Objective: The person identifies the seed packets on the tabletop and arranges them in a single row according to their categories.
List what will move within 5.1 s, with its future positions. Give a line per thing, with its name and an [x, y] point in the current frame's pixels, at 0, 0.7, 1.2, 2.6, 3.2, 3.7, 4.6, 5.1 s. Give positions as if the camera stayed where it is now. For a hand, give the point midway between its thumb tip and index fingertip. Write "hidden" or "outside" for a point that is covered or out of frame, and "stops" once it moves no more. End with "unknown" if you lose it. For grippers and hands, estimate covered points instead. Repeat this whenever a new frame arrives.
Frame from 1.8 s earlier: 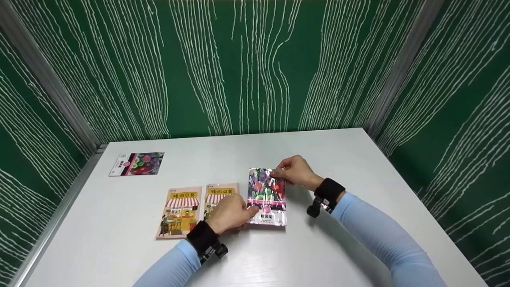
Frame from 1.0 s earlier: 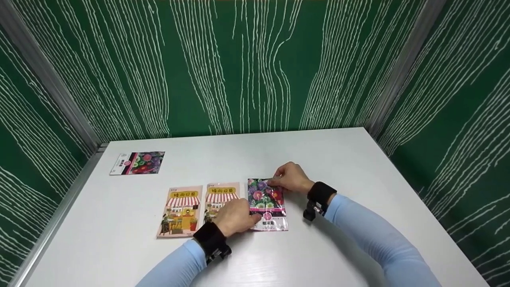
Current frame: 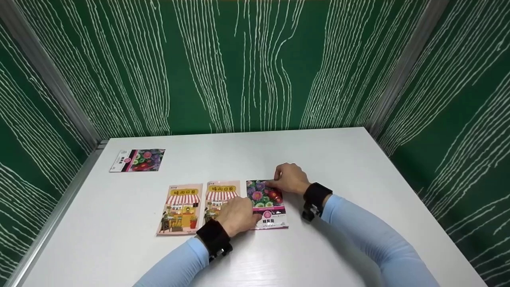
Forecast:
purple flower seed packet: [138, 160] [138, 160] [138, 160] [138, 160] [138, 160] [137, 163] [134, 172] [145, 164]
left hand: [264, 216] [255, 195] [249, 183] [193, 156] [175, 167] [175, 169] [174, 171] [159, 161]
right hand: [282, 181] [288, 175] [292, 172] [292, 167] [293, 168] [292, 169] [293, 169] [297, 168]

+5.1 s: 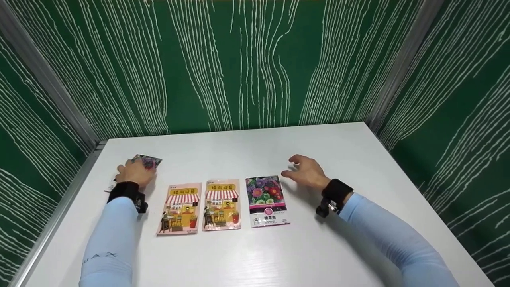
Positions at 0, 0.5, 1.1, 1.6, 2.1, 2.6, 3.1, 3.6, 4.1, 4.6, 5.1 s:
purple flower seed packet: [143, 164] [140, 169] [140, 171] [140, 173] [150, 163] [165, 155] [187, 152] [203, 154] [222, 158] [244, 160] [265, 163]
left hand: [158, 161] [148, 168] [144, 171] [137, 170] [149, 157] [166, 150] [189, 147] [205, 150] [224, 153] [246, 154] [267, 158]
right hand: [297, 165] [298, 165] [298, 167] [297, 169] [296, 167] [295, 164] [291, 162] [282, 166] [278, 166] [278, 164] [286, 160]

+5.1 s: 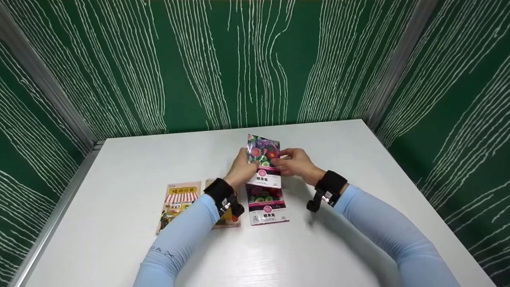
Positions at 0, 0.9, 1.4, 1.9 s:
purple flower seed packet: [264, 161] [300, 170] [308, 188] [309, 195]
left hand: [265, 156] [293, 175] [299, 186] [301, 194]
right hand: [284, 158] [319, 165] [328, 185] [329, 192]

